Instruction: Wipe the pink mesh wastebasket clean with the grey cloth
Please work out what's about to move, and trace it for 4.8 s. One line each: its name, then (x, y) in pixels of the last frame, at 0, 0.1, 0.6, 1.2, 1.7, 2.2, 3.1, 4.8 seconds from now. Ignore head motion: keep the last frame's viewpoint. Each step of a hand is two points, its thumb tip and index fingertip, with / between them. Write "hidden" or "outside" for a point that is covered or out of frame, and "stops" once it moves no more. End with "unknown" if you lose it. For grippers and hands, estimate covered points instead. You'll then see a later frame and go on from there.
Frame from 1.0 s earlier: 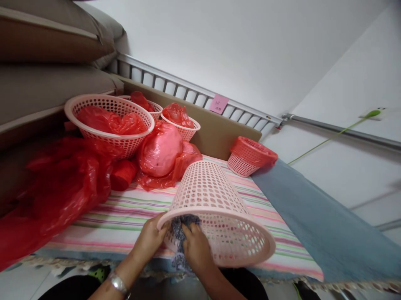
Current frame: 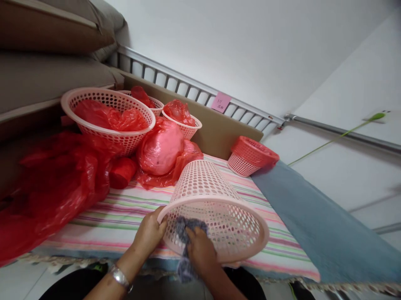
pink mesh wastebasket: (211, 212) (212, 213) (219, 211) (219, 214) (216, 211) (214, 209) (210, 206) (216, 209)
grey cloth: (185, 242) (187, 252) (194, 214) (192, 240) (187, 229) (186, 224) (184, 216) hidden
left hand: (164, 215)/(171, 209) (168, 217)/(172, 207) (175, 226)/(180, 222) (180, 230)/(183, 222) (169, 224)/(175, 216) (169, 222)/(175, 210) (169, 224)/(171, 223) (175, 223)/(178, 225)
right hand: (193, 241)/(186, 226) (193, 253)/(186, 234) (194, 195)/(192, 190) (198, 238)/(194, 223) (191, 208)/(190, 198) unknown

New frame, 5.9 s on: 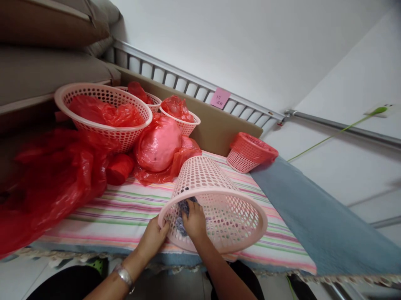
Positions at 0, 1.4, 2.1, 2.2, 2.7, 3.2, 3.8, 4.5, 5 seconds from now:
pink mesh wastebasket: (210, 205) (212, 205) (214, 211) (215, 209) (219, 210) (218, 212) (218, 210) (221, 227) (208, 207)
grey cloth: (184, 217) (187, 209) (185, 221) (188, 211) (189, 207) (188, 223) (195, 204) (180, 242) (186, 203)
left hand: (170, 219)/(174, 220) (171, 219)/(174, 221) (167, 216)/(171, 203) (167, 215)/(172, 203) (175, 219)/(178, 218) (173, 215)/(177, 210) (177, 217)/(178, 209) (170, 223)/(176, 214) (164, 216)/(167, 207)
right hand: (186, 213)/(187, 202) (188, 190)/(188, 183) (191, 211)/(187, 201) (192, 197)/(190, 189) (191, 192)/(192, 187) (193, 219)/(190, 208) (195, 187)/(195, 183) (187, 245)/(183, 228) (187, 184)/(189, 178)

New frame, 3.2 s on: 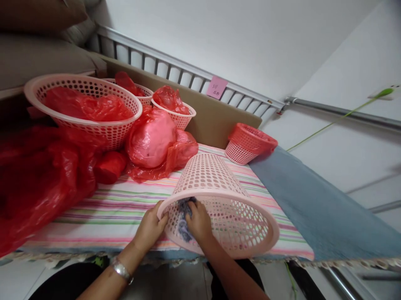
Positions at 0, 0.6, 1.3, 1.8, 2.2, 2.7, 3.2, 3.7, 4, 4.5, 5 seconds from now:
pink mesh wastebasket: (214, 208) (214, 205) (217, 222) (204, 202) (204, 205) (206, 205) (212, 201) (215, 204) (216, 205) (210, 199) (206, 201)
grey cloth: (184, 219) (192, 199) (177, 239) (183, 199) (174, 233) (183, 218) (192, 198) (180, 240) (185, 230) (189, 199) (177, 235)
left hand: (168, 212)/(172, 207) (172, 215)/(173, 206) (165, 221)/(171, 211) (157, 214)/(162, 204) (156, 216)/(162, 204) (158, 216)/(163, 203) (172, 223)/(168, 207) unknown
right hand: (189, 215)/(186, 204) (192, 182)/(192, 177) (184, 242)/(179, 224) (183, 179)/(185, 173) (181, 234)/(177, 218) (188, 208)/(185, 196) (188, 180)/(189, 176) (188, 244)/(182, 225) (191, 222)/(187, 209) (187, 179)/(188, 173) (185, 240)/(179, 222)

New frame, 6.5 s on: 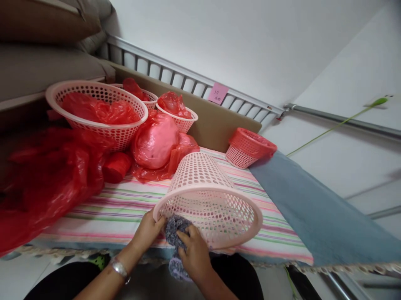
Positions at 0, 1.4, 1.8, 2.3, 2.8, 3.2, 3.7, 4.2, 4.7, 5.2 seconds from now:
pink mesh wastebasket: (206, 202) (209, 201) (206, 202) (195, 198) (198, 197) (199, 197) (197, 198) (203, 198) stops
grey cloth: (177, 242) (189, 200) (177, 218) (175, 226) (178, 201) (180, 201) (173, 238) (188, 198) (179, 216) (183, 218)
left hand: (166, 214)/(168, 217) (165, 213)/(170, 209) (164, 214)/(168, 213) (152, 210)/(154, 196) (160, 217)/(162, 215) (160, 217)/(163, 218) (160, 217)/(162, 219) (160, 217)/(166, 213) (160, 217)/(164, 217) (160, 216)/(163, 217)
right hand: (183, 249)/(175, 232) (188, 184)/(189, 177) (181, 226)/(180, 210) (182, 232)/(177, 216) (181, 184)/(181, 178) (179, 185)/(180, 177) (181, 243)/(175, 230) (183, 179)/(183, 174) (183, 210)/(181, 199) (188, 215)/(185, 202)

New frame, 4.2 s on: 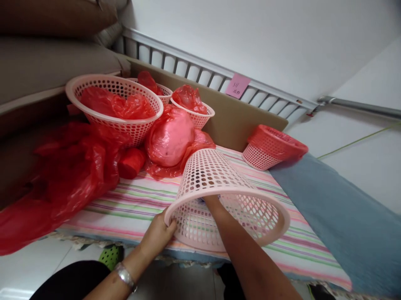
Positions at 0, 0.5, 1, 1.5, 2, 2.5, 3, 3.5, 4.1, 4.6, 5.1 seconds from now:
pink mesh wastebasket: (221, 202) (218, 202) (219, 204) (219, 201) (214, 202) (213, 202) (222, 205) (226, 204) (227, 207) (231, 208) (230, 206)
grey cloth: (202, 199) (192, 218) (197, 221) (193, 197) (185, 227) (187, 256) (194, 227) (196, 230) (198, 233) (200, 222) (198, 232)
left hand: (174, 218)/(179, 215) (174, 218)/(177, 218) (173, 217)/(176, 219) (173, 216)/(176, 214) (173, 218)/(175, 215) (173, 215)/(175, 213) (182, 229)/(185, 225) (183, 226)/(187, 227) (186, 225)/(188, 227) (185, 224)/(191, 220) (185, 223)/(190, 220)
right hand: (197, 178)/(197, 173) (196, 211)/(194, 200) (202, 218)/(199, 204) (192, 176)/(193, 170) (189, 228)/(187, 219) (190, 257)/(188, 248) (197, 220)/(196, 208) (205, 183)/(204, 179) (203, 231)/(201, 218) (205, 206)/(204, 196) (206, 186)/(205, 181)

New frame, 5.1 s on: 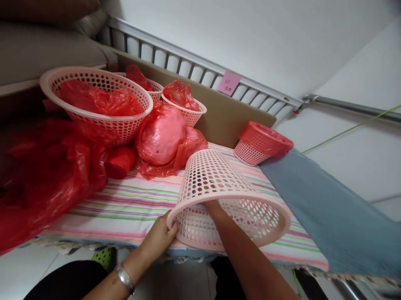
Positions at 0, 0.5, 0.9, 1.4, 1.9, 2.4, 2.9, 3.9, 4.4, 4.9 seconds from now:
grey cloth: (192, 229) (190, 239) (192, 225) (196, 201) (190, 233) (194, 206) (193, 206) (187, 233) (194, 206) (198, 199)
left hand: (177, 221)/(183, 218) (177, 224)/(183, 220) (176, 223)/(183, 218) (180, 225)/(180, 219) (184, 224)/(185, 235) (175, 219)/(179, 222) (175, 217)/(177, 222) (181, 224)/(181, 240) (176, 222)/(177, 229) (176, 218)/(174, 230)
right hand: (198, 184)/(198, 178) (198, 242)/(194, 227) (199, 218)/(197, 207) (196, 181)/(197, 176) (196, 232)/(194, 219) (194, 186)/(194, 178) (197, 188)/(196, 180) (195, 235)/(192, 223) (198, 188)/(197, 182) (198, 179)/(198, 174)

